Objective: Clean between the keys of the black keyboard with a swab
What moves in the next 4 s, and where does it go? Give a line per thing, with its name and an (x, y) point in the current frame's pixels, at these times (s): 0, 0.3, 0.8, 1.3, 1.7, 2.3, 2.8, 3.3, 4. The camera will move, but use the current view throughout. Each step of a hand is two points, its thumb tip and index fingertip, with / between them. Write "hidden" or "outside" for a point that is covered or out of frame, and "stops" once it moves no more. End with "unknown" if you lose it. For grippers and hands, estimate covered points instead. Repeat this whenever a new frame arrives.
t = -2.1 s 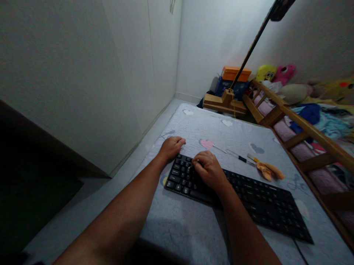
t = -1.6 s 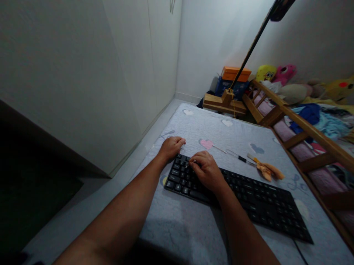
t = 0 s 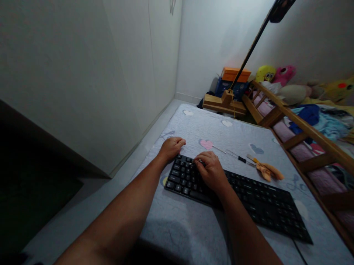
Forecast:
right hand: (196, 161)/(192, 164) (195, 167)/(191, 169) (196, 165)/(192, 166) (199, 163)/(196, 165) (201, 164)/(198, 167) (200, 167)/(196, 170) (197, 167)/(193, 169) (201, 166)/(198, 170) (197, 165)/(193, 166)

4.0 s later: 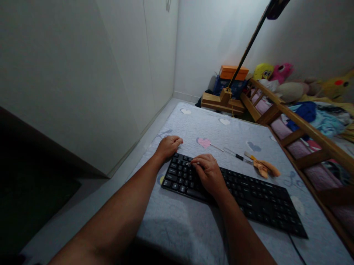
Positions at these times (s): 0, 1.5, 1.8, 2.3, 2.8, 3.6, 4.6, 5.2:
small white cotton swab: (191, 163) (195, 165) (197, 162) (199, 163) (197, 162) (199, 170) (198, 169) (201, 167)
right hand: (194, 163)/(189, 165) (197, 164)/(194, 168) (198, 162)/(195, 166) (202, 162)/(199, 165) (200, 162)/(196, 165) (202, 171)/(198, 173) (201, 166)/(198, 170) (205, 165)/(201, 169)

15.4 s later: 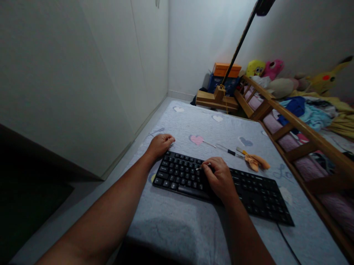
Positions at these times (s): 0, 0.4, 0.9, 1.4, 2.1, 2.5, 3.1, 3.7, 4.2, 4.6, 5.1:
small white cotton swab: (200, 168) (202, 166) (203, 164) (207, 165) (207, 165) (207, 165) (206, 166) (203, 166) (207, 167) (207, 163) (203, 164)
right hand: (205, 165)/(202, 169) (206, 164)/(204, 169) (207, 163)/(203, 166) (211, 163)/(209, 167) (210, 162)/(209, 167) (210, 163)/(210, 168) (209, 165)/(208, 171) (205, 166)/(203, 171) (210, 164)/(209, 170) (210, 163)/(208, 167) (206, 163)/(204, 167)

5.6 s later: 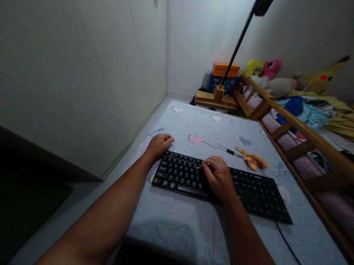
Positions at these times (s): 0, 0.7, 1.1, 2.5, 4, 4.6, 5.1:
small white cotton swab: (201, 166) (205, 169) (206, 167) (213, 169) (210, 170) (212, 171) (215, 171)
right hand: (204, 165)/(201, 169) (209, 166)/(206, 171) (210, 165)/(208, 170) (216, 166)/(215, 171) (214, 167)/(212, 172) (216, 167)/(214, 172) (219, 167)/(217, 173)

